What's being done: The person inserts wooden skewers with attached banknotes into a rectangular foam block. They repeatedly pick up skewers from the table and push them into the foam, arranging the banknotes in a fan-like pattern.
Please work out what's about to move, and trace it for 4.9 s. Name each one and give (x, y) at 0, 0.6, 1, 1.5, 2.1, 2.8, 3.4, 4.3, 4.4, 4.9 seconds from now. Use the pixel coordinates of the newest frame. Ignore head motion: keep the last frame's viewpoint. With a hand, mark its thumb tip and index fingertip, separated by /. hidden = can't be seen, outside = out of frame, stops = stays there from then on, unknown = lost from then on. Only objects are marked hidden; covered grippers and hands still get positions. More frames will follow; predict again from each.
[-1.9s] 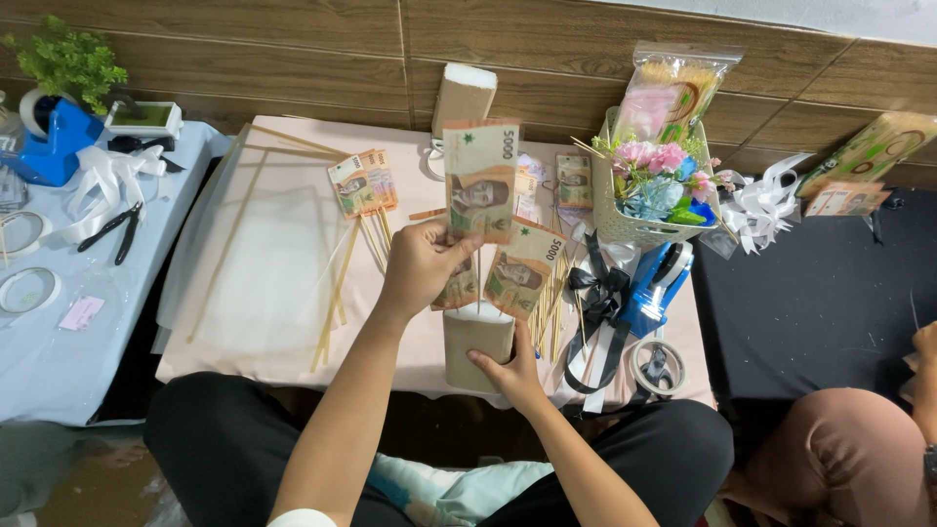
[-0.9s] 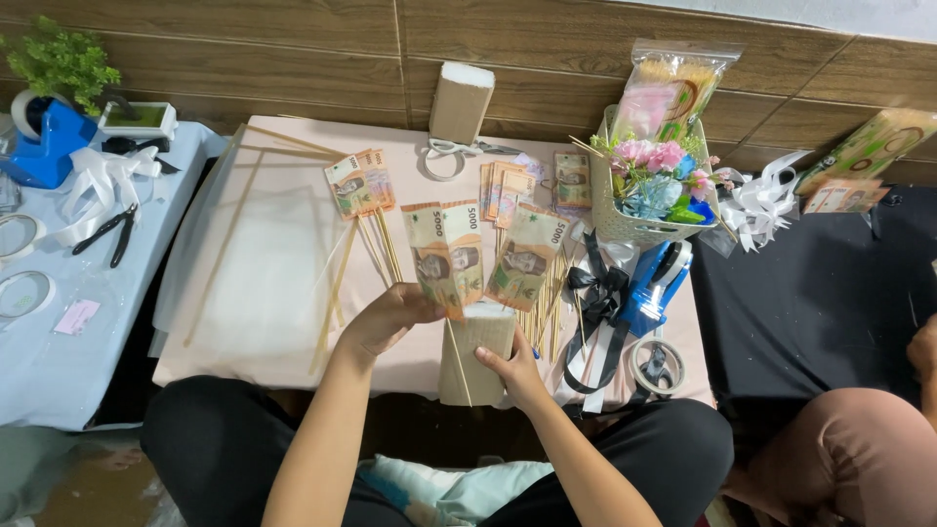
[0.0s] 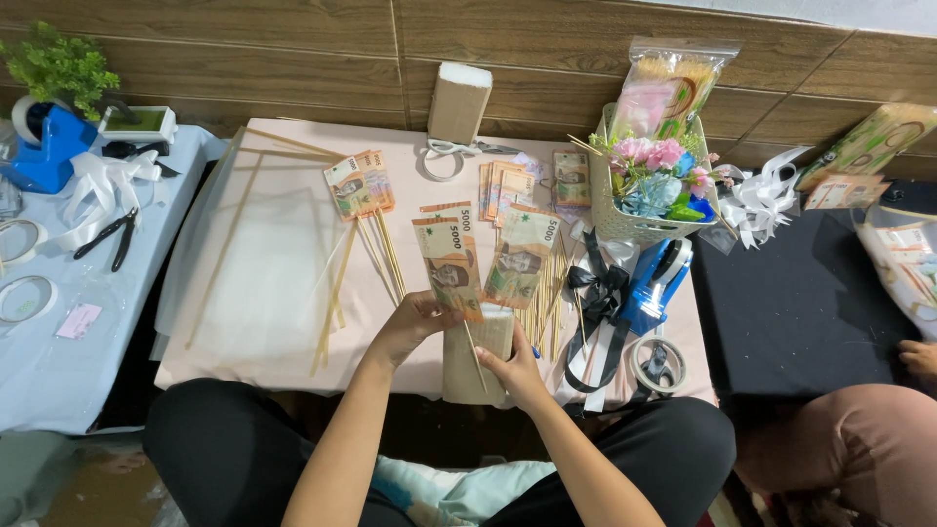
5000 banknote on a wooden skewer: (452, 278) (419, 197) (463, 180) (471, 178) (470, 178) (472, 185) (476, 194) (480, 209) (483, 213) (484, 228)
left hand: (475, 319)/(474, 308) (447, 254)/(439, 248) (469, 227)/(460, 237) (474, 225)/(468, 234) (474, 224)/(468, 232) (468, 231)/(458, 243) (472, 237)/(458, 253) (475, 251)/(458, 268) (474, 253)/(460, 267) (477, 269)/(457, 283)
right hand: (467, 351)/(489, 310) (467, 348)/(486, 320) (463, 357)/(484, 315) (465, 359)/(484, 318) (462, 361)/(483, 317) (463, 356)/(483, 322) stops

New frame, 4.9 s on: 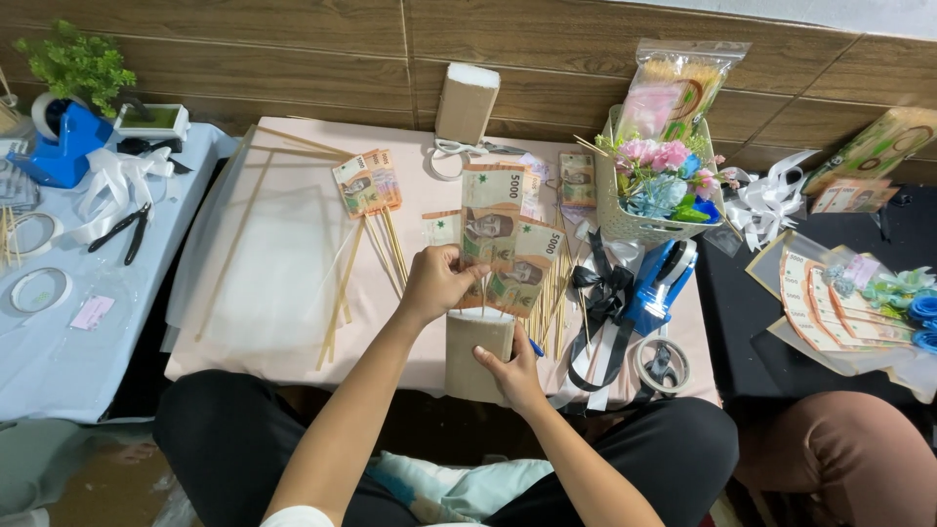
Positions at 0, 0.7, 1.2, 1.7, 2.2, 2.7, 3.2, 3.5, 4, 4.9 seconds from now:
brown-wrapped foam block: (480, 357) (488, 345) stops
5000 banknote on a wooden skewer: (490, 225) (507, 221) (509, 217) (506, 218) (502, 224) (506, 233) (509, 231) (498, 233) stops
left hand: (483, 266)/(463, 280) (482, 280)/(471, 271) (499, 275)/(493, 273) (494, 277)/(490, 277) (489, 282)/(486, 283) (492, 291)/(490, 292) (496, 284)/(492, 285) (490, 289)/(490, 292) (485, 296)/(483, 299) (488, 294)/(484, 297)
right hand: (466, 346)/(487, 322) (486, 345)/(507, 321) (486, 345)/(506, 317) (484, 343)/(503, 312) (487, 342)/(503, 308) (492, 338)/(508, 306) (490, 335)/(504, 301) stops

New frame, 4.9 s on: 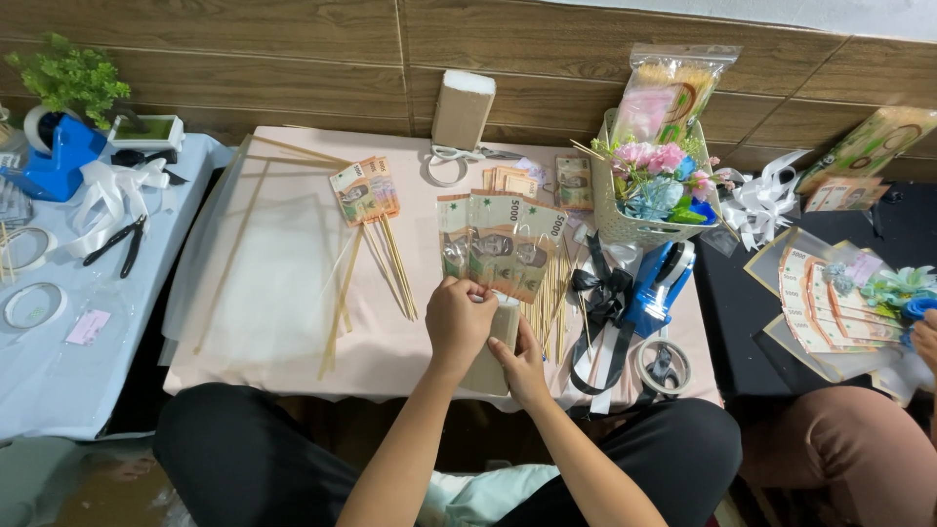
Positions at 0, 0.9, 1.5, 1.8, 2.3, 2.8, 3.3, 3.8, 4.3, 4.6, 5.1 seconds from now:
brown-wrapped foam block: (492, 348) (453, 368) (443, 353) (433, 338) stops
5000 banknote on a wooden skewer: (493, 243) (455, 270) (452, 257) (461, 255) (460, 255) (472, 240) (519, 157) (463, 179) (462, 175) stops
left hand: (488, 299)/(484, 302) (432, 309)/(427, 271) (445, 329)/(427, 287) (442, 321)/(422, 283) (446, 327)/(427, 281) (441, 326)/(426, 285) (441, 332)/(426, 295) (438, 328)/(422, 285) stops
right hand: (486, 340)/(504, 303) (459, 362)/(466, 324) (478, 321)/(480, 316) (446, 303)/(452, 298) (443, 301)/(448, 296) (450, 284)/(453, 284) (474, 215)/(479, 219) (441, 256)/(444, 250) stops

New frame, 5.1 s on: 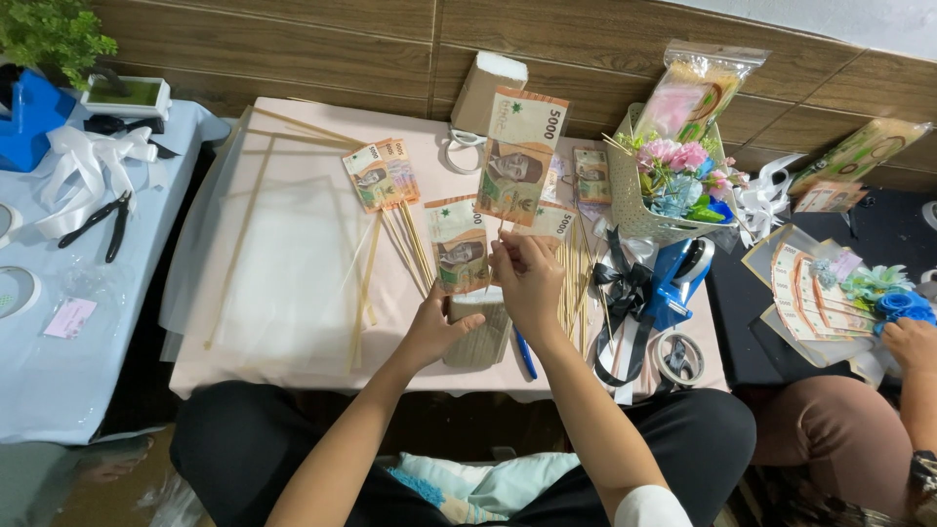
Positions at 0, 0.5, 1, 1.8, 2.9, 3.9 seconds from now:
5000 banknote on a wooden skewer: (520, 164) (514, 165) (509, 169) (518, 163) (507, 189) (499, 217)
right hand: (498, 244)/(503, 238) (496, 243)/(499, 238) (494, 248)/(497, 241) (496, 241)/(501, 236) (490, 263)/(493, 261) (485, 287)/(486, 284)

